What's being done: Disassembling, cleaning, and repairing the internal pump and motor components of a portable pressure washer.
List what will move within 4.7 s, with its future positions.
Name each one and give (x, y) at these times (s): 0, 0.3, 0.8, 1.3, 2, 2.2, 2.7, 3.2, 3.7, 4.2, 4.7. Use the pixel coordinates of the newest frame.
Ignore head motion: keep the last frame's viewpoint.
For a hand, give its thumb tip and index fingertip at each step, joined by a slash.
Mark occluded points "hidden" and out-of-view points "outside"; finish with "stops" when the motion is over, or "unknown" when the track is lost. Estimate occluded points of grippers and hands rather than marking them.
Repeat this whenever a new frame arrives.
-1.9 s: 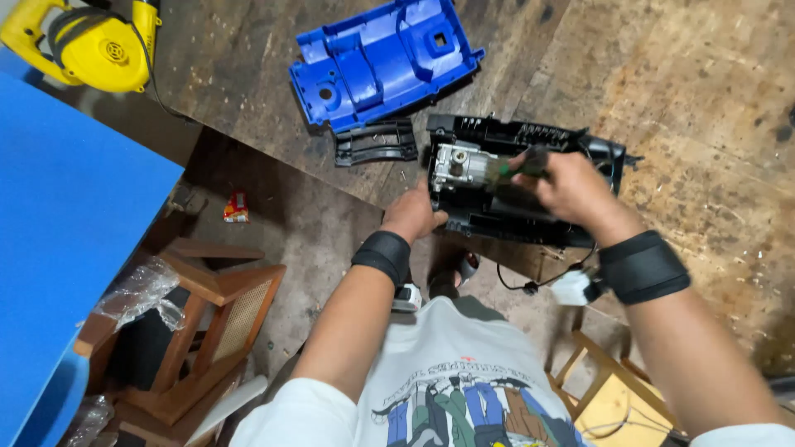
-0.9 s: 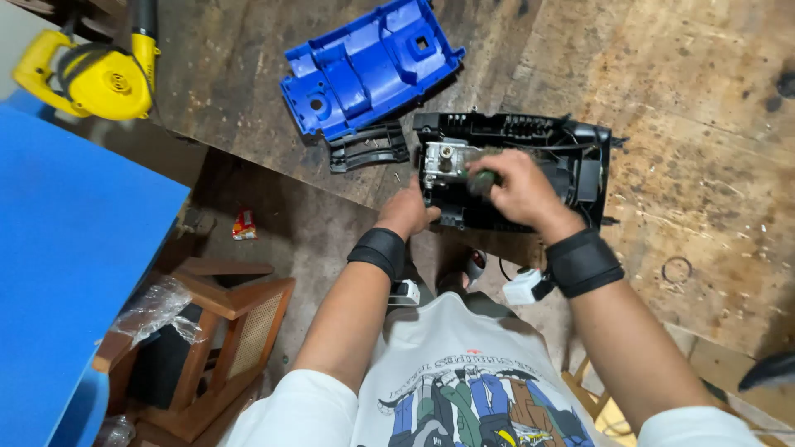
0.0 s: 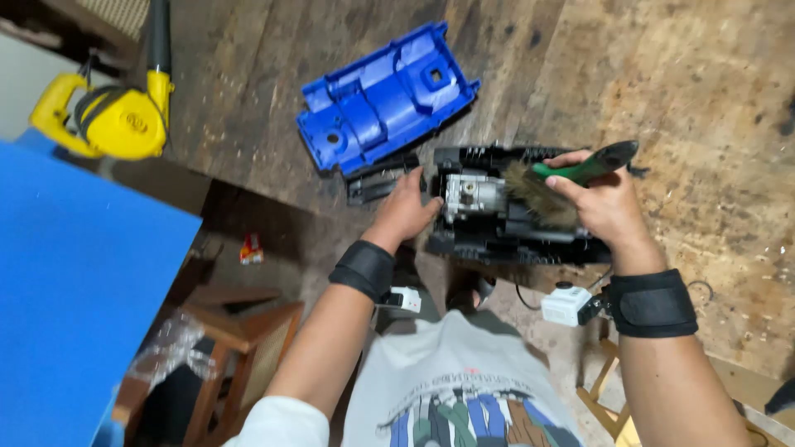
green-handled paintbrush: (565, 178) (482, 141) (519, 129) (522, 132) (472, 168) (473, 155) (493, 159) (476, 153) (448, 154) (491, 180) (534, 188)
left hand: (439, 201)/(417, 165) (450, 172)/(444, 134) (446, 163)/(449, 144) (441, 166)/(445, 149) (442, 181)/(468, 150) (462, 173)/(479, 132) (473, 177)/(493, 148) (470, 165)/(473, 149) (422, 161)/(432, 156) (456, 130)/(460, 108) (410, 159)/(417, 138)
right hand: (549, 182)/(551, 166) (483, 158)/(485, 147) (503, 145)/(513, 137) (501, 143)/(522, 143) (474, 180)/(463, 166) (463, 173)/(465, 151) (539, 182)/(552, 165) (550, 185)/(557, 176) (526, 179)/(542, 162) (492, 189)/(486, 165) (558, 209)/(552, 180)

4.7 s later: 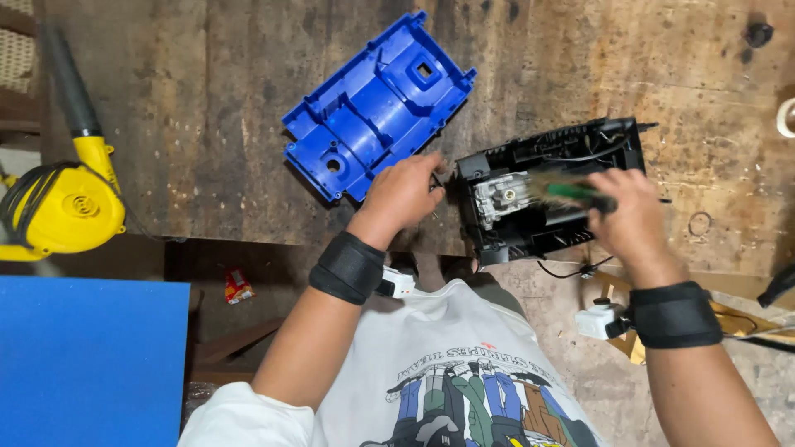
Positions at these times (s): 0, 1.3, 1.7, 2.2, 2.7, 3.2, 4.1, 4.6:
green-handled paintbrush: (565, 191) (504, 174) (507, 170) (502, 229) (609, 181) (575, 163) (561, 181) (574, 174)
left hand: (437, 192)/(438, 166) (437, 193)/(439, 168) (456, 203)/(458, 161) (458, 192)/(461, 168) (457, 185)/(459, 167) (457, 184)/(455, 161) (458, 187)/(454, 169) (460, 187)/(456, 169)
right hand: (594, 210)/(585, 182) (520, 180)/(507, 163) (529, 190)/(526, 177) (527, 226)/(510, 200) (596, 194)/(604, 179) (538, 184)/(555, 194) (525, 193)/(536, 203) (540, 187)/(546, 196)

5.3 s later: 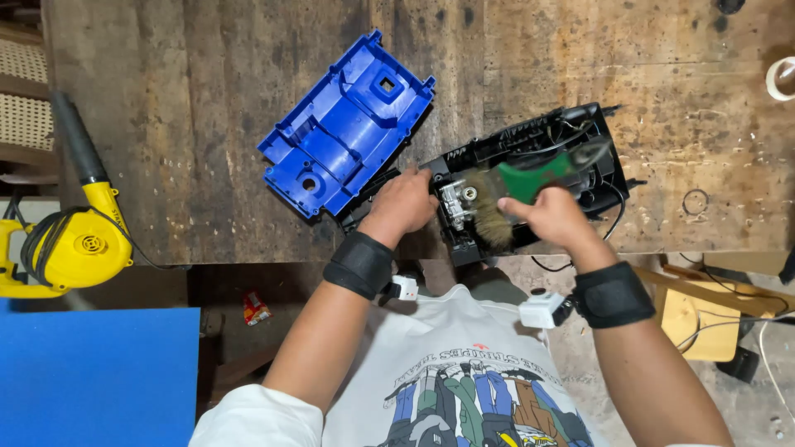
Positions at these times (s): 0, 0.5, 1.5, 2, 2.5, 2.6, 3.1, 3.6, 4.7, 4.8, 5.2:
green-handled paintbrush: (534, 181) (532, 171) (474, 155) (428, 178) (489, 157) (494, 167) (475, 214) (532, 206) (638, 189) (679, 184) (671, 185)
left hand: (431, 201)/(423, 181) (458, 224)/(436, 200) (455, 227)/(421, 195) (454, 229)/(427, 203) (449, 233)/(417, 196) (450, 233)/(414, 195) (456, 233)/(438, 193) (486, 200)/(492, 173) (556, 203)/(550, 161) (552, 208)/(548, 162) (564, 241)/(556, 169)
right hand: (501, 206)/(511, 186) (508, 199)/(509, 175) (476, 177)/(480, 155) (440, 184)/(431, 170) (502, 183)/(500, 164) (503, 193)/(501, 172) (505, 214)/(482, 194) (529, 212)/(539, 201) (624, 201)/(626, 199) (658, 195)/(651, 188) (655, 196)/(643, 188)

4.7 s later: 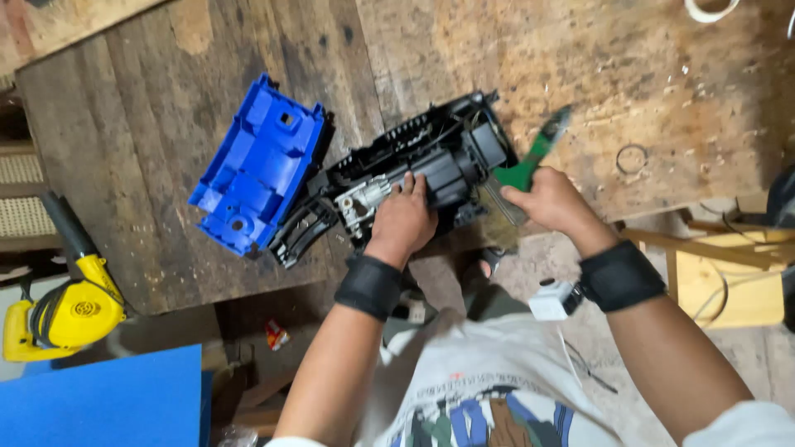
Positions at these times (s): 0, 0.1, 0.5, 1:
green-handled paintbrush: (522, 174) (552, 160) (541, 164) (496, 207)
left hand: (432, 211)/(418, 170) (430, 216)/(416, 171) (446, 248)/(418, 178) (414, 218)/(419, 178)
right hand: (506, 191)/(518, 186) (526, 180)/(529, 171) (520, 182)/(519, 173) (503, 218)/(502, 195)

